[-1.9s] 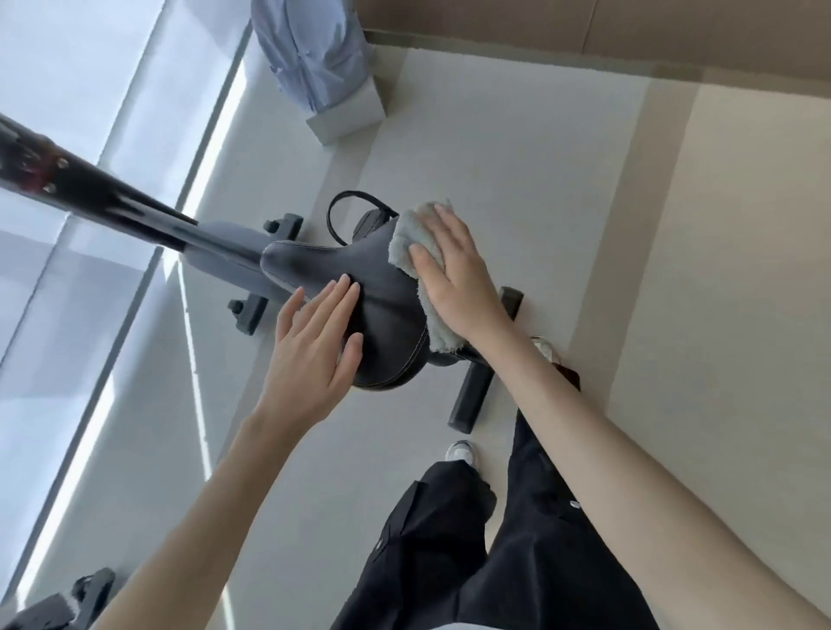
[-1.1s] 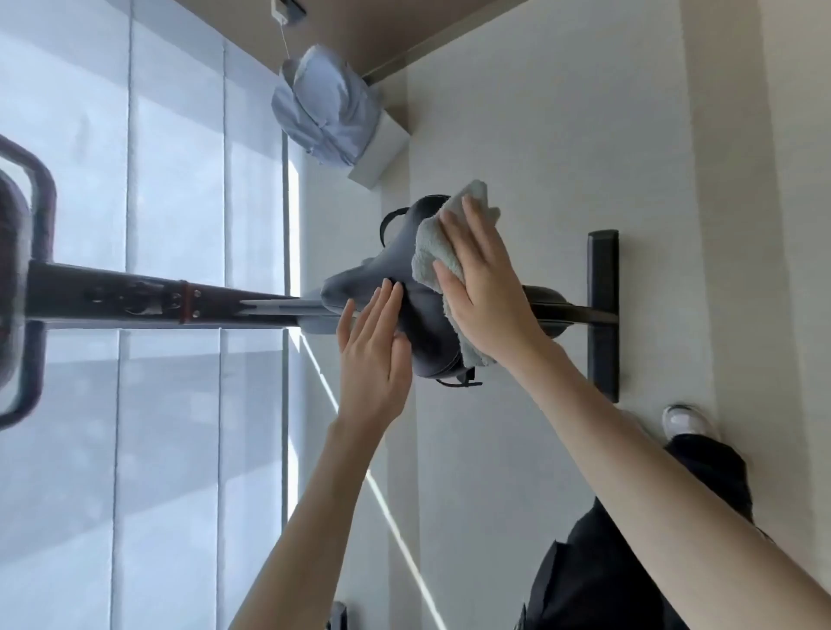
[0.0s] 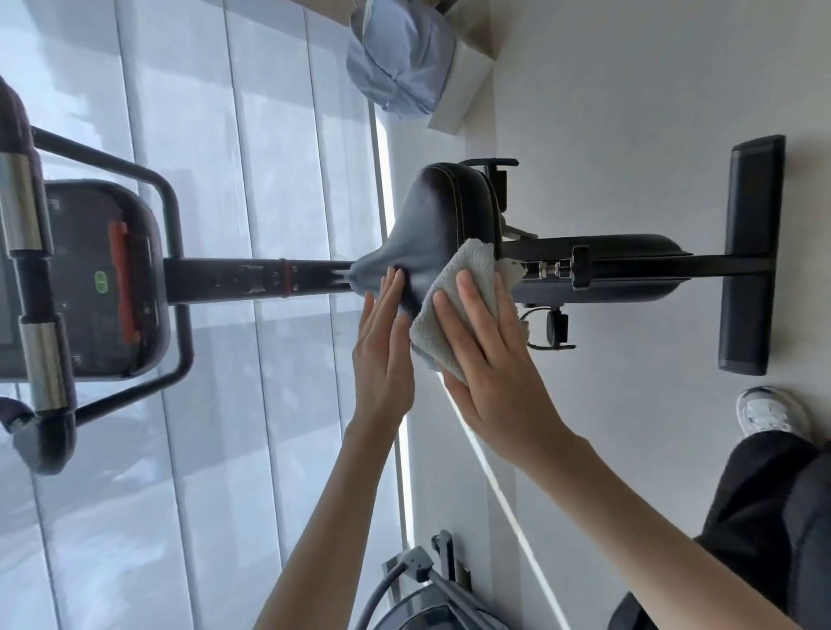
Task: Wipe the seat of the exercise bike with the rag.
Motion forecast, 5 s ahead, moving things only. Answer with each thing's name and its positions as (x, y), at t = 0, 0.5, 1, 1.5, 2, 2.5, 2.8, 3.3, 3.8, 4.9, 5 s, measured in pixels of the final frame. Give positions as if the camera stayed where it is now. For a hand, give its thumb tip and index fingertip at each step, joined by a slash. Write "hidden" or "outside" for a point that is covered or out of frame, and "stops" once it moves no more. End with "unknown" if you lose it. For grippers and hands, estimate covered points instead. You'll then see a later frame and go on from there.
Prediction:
light blue-grey rag: (461, 301) (448, 225) (457, 245) (450, 278) (450, 273) (450, 316) (442, 350) (442, 346) (439, 343) (409, 330) (416, 330)
left hand: (395, 307)/(395, 269) (390, 306)/(397, 273) (402, 307)/(405, 267) (386, 318)/(398, 275) (385, 331)/(395, 281) (374, 324)/(396, 282) (359, 312)/(386, 284) (355, 314)/(383, 286) (331, 289)/(361, 270) (342, 295)/(352, 277) (340, 298)/(348, 277)
right hand: (443, 349)/(443, 290) (416, 202)/(414, 170) (423, 271)/(426, 224) (429, 291)/(434, 250) (422, 257)/(435, 210) (426, 316)/(447, 275) (421, 346)/(449, 320) (414, 343)/(447, 319) (407, 318)/(432, 326) (413, 348)/(409, 318) (418, 345)/(415, 321)

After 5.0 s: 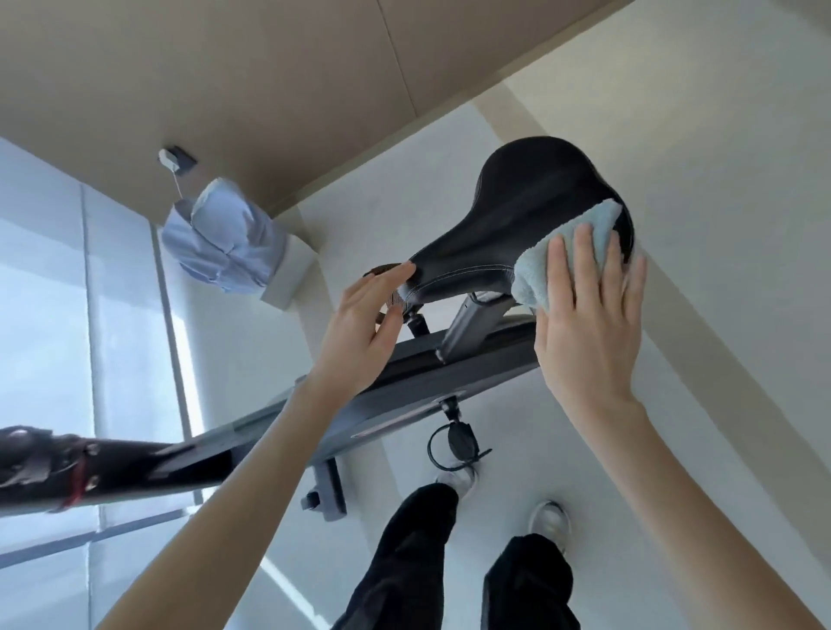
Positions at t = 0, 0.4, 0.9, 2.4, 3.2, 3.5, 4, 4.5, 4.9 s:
light blue-grey rag: (566, 255) (431, 263) (456, 265) (524, 232) (493, 221) (436, 267) (504, 264) (640, 203) (598, 218)
left hand: (394, 305)/(412, 269) (353, 330)/(356, 267) (371, 353)/(373, 297) (432, 288)/(421, 275) (433, 310)/(419, 282) (379, 334)/(371, 308) (427, 311)/(421, 282) (469, 297)/(461, 276) (466, 301)/(459, 277)
right hand: (559, 283)/(572, 236) (422, 283)/(418, 245) (463, 274)/(440, 247) (541, 238)/(492, 214) (439, 199)/(455, 215) (397, 259)/(393, 259) (530, 301)/(497, 300) (668, 205)/(610, 183) (581, 204)/(576, 185)

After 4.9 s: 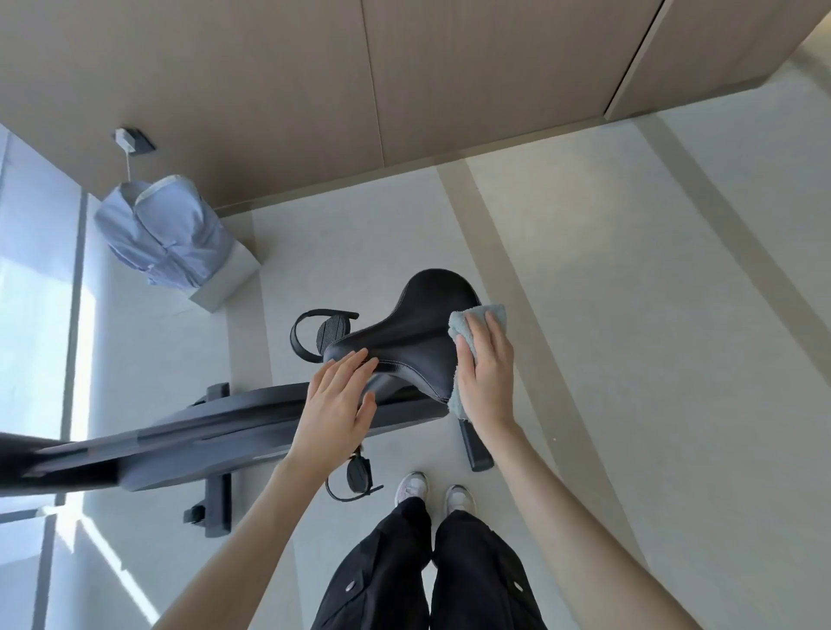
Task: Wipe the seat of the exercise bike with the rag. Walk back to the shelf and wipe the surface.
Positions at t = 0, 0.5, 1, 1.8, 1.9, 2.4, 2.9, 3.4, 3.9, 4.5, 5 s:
light blue-grey rag: (473, 348) (460, 383) (710, 439) hidden hidden hidden hidden hidden hidden hidden hidden
left hand: (370, 390)/(371, 365) (366, 390)/(372, 366) (601, 394)/(610, 355) outside outside outside outside unknown
right hand: (464, 337)/(465, 321) (445, 387)/(455, 360) (676, 450)/(699, 416) unknown

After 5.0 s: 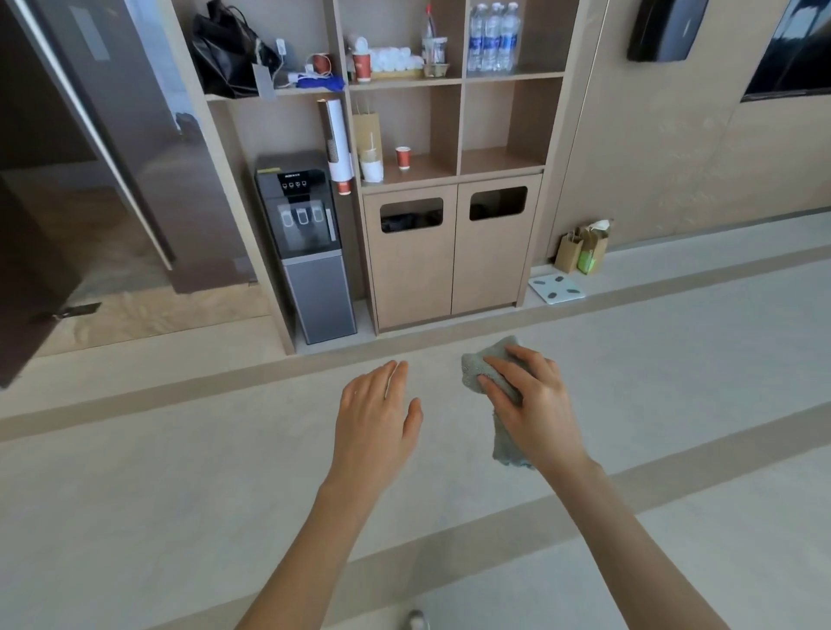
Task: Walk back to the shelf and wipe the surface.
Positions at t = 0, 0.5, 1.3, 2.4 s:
light blue-grey rag: (501, 394) (466, 232) (447, 154) (407, 165)
left hand: (414, 397)/(401, 361) (421, 237)/(414, 223) (421, 164)/(416, 155) (399, 155)/(394, 157)
right hand: (488, 383)/(490, 364) (459, 228)/(459, 216) (443, 154)/(443, 148) (405, 164)/(404, 160)

